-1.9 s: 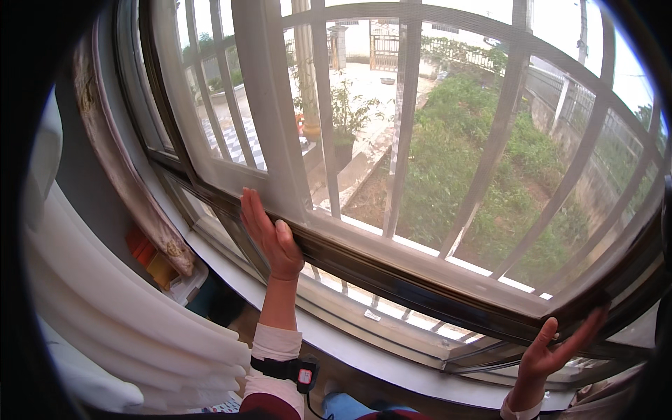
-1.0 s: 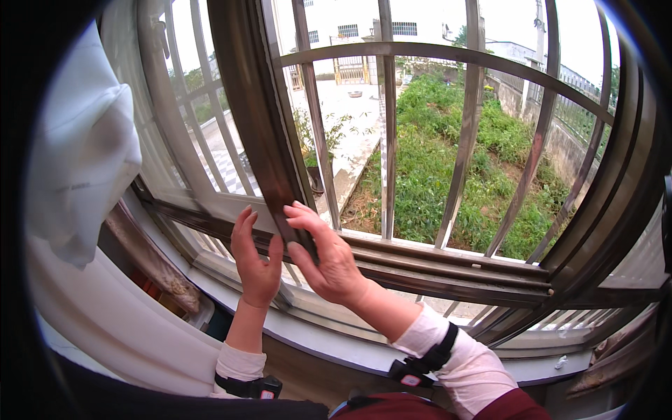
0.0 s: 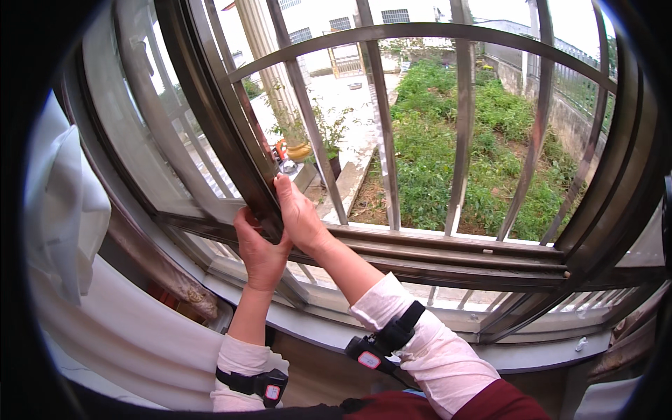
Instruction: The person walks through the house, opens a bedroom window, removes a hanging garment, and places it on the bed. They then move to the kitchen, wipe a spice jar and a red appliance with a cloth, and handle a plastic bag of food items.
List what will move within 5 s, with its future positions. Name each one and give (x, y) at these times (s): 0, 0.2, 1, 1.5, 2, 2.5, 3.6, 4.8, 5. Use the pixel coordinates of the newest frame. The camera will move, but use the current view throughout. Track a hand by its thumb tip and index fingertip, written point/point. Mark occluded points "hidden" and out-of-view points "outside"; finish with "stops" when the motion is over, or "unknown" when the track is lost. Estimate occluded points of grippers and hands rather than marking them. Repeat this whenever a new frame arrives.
brown-framed sliding window screen: (168, 126) (166, 129) (156, 136) (166, 134) (175, 135) (163, 125) (615, 146) (638, 155) (638, 155)
left hand: (294, 226)/(251, 205) (291, 227)/(249, 205) (277, 229)/(239, 206) (277, 230)/(238, 205) (277, 229)/(239, 204) (281, 226)/(240, 205) (544, 281)/(545, 239) (315, 341)/(322, 326) (272, 388)/(285, 381)
right hand: (284, 177)/(278, 177) (274, 163)/(259, 178) (246, 155)/(230, 182) (220, 157)/(208, 187) (229, 161)/(215, 192) (283, 141)/(269, 158) (554, 240)/(561, 218) (498, 334)/(502, 311) outside/(331, 324)

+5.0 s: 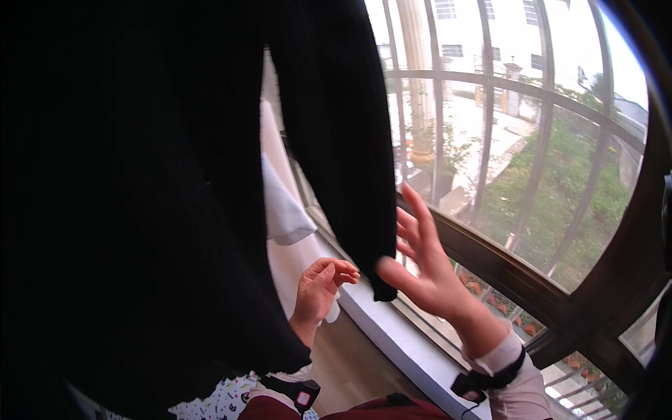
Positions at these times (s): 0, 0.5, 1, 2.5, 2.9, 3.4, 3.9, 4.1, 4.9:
black long-sleeved top: (178, 189) (142, 212) (101, 166) (49, 204) (96, 268) hidden hidden hidden hidden
long sheer white garment: (292, 268) (292, 268) (292, 268) (292, 268) (266, 332) (248, 329) (204, 396) stops
left hand: (326, 266)/(338, 266) (140, 385)/(131, 342) (115, 270)/(130, 255) (60, 307)/(62, 295) (163, 317)/(153, 297) outside unknown
right hand: (383, 261)/(398, 200) (353, 222)/(341, 242) (196, 277)/(196, 254) (287, 213)/(308, 182) (270, 254)/(276, 261) (300, 341)/(303, 340) outside outside unknown

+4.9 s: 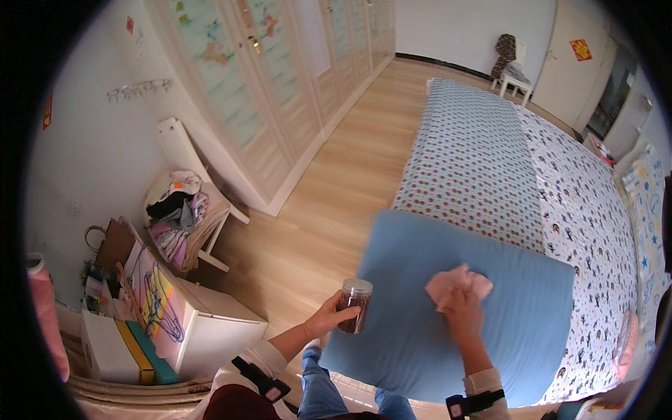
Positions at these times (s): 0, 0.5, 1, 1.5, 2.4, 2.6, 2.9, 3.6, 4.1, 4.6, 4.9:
clear jar of dark spice: (354, 306) (282, 274) (268, 230) (303, 169) (360, 132) (369, 123) (387, 100) (399, 52) (408, 37) (427, 28) (440, 32)
pink cloth: (458, 286) (288, 270) (275, 208) (319, 149) (382, 116) (394, 112) (398, 91) (405, 47) (415, 33) (434, 24) (447, 26)
left hand: (358, 308)/(359, 293) (277, 265)/(288, 262) (268, 219)/(279, 222) (304, 158)/(314, 161) (379, 124)/(373, 143) (381, 118)/(391, 131) (381, 102)/(396, 96) (397, 52)/(403, 51) (412, 33)/(415, 35) (428, 27)/(433, 28) (444, 30)/(448, 33)
right hand: (451, 306)/(456, 294) (298, 276)/(307, 265) (269, 218)/(292, 210) (322, 147)/(322, 159) (382, 117)/(384, 122) (393, 113)/(396, 120) (400, 88)/(404, 95) (405, 45)/(408, 48) (416, 31)/(417, 35) (435, 24)/(435, 27) (449, 25)/(448, 29)

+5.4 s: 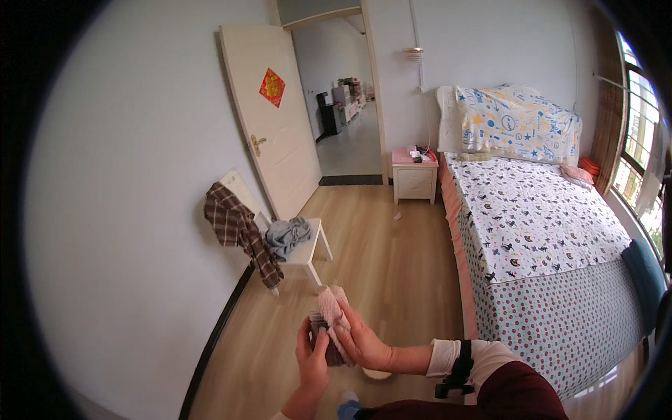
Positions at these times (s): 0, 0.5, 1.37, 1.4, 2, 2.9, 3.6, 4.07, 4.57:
clear jar of dark spice: (329, 340) (345, 225) (393, 157) (391, 154) (371, 150) (350, 127) (345, 119) (341, 118) (348, 113)
pink cloth: (333, 312) (360, 217) (400, 158) (400, 154) (371, 132) (352, 127) (345, 112) (343, 114) (350, 107)
left hand: (322, 330)/(313, 315) (344, 231)/(336, 214) (391, 167)/(388, 145) (390, 163)/(387, 142) (375, 143)/(383, 144) (352, 129)/(349, 120) (347, 118)/(347, 118) (343, 116)/(344, 118) (348, 111)/(353, 114)
right hand: (337, 329)/(340, 301) (357, 221)/(357, 219) (403, 158)/(396, 164) (402, 155)/(396, 160) (373, 133)/(372, 131) (351, 126)/(350, 127) (345, 111)/(345, 113) (343, 112)/(344, 114) (349, 107)/(350, 107)

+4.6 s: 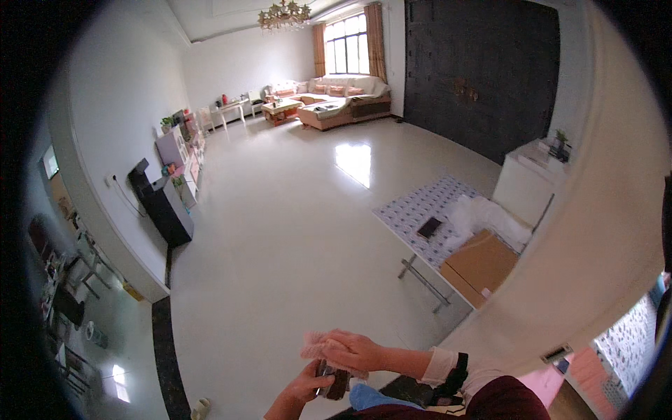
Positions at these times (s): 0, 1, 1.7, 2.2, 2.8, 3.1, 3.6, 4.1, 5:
clear jar of dark spice: (333, 381) (312, 209) (340, 193) (347, 190) (352, 192) (328, 200) (318, 200) (318, 203) (267, 206)
pink cloth: (326, 351) (315, 195) (341, 187) (354, 187) (369, 193) (350, 204) (318, 183) (325, 189) (267, 185)
left hand: (333, 378)/(342, 357) (315, 206)/(315, 206) (344, 188)/(342, 195) (353, 186)/(350, 195) (350, 188)/(356, 198) (327, 195)/(334, 203) (324, 211)/(329, 198) (320, 188)/(331, 202) (264, 193)/(273, 199)
right hand: (329, 358)/(315, 344) (381, 233)/(383, 237) (426, 239)/(436, 248) (433, 233)/(445, 240) (365, 195)/(360, 203) (350, 196)/(347, 203) (313, 190)/(317, 185) (328, 182)/(329, 186) (263, 180)/(259, 183)

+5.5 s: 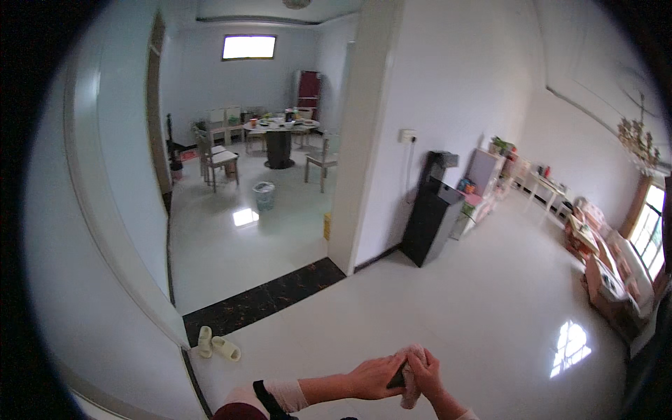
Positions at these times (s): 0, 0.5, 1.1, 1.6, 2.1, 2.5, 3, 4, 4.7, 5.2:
clear jar of dark spice: (399, 376) (351, 263) (280, 206) (281, 164) (279, 135) (289, 132) (314, 136) (346, 131) (380, 132) (395, 133)
pink cloth: (413, 375) (357, 251) (287, 202) (286, 160) (276, 149) (290, 155) (317, 136) (349, 126) (381, 125) (395, 123)
left hand: (407, 388)/(406, 360) (353, 258)/(350, 259) (285, 203)/(281, 197) (283, 167)/(279, 159) (284, 139)/(276, 129) (290, 136)/(288, 128) (314, 134)/(315, 134) (351, 126)/(352, 130) (382, 128)/(385, 133) (398, 129)/(400, 132)
right hand: (411, 354)/(407, 351) (364, 231)/(351, 238) (287, 187)/(279, 194) (289, 152)/(282, 155) (277, 139)/(279, 140) (291, 146)/(287, 149) (319, 132)/(321, 135) (350, 125)/(352, 125) (381, 125)/(383, 123) (394, 123)/(396, 123)

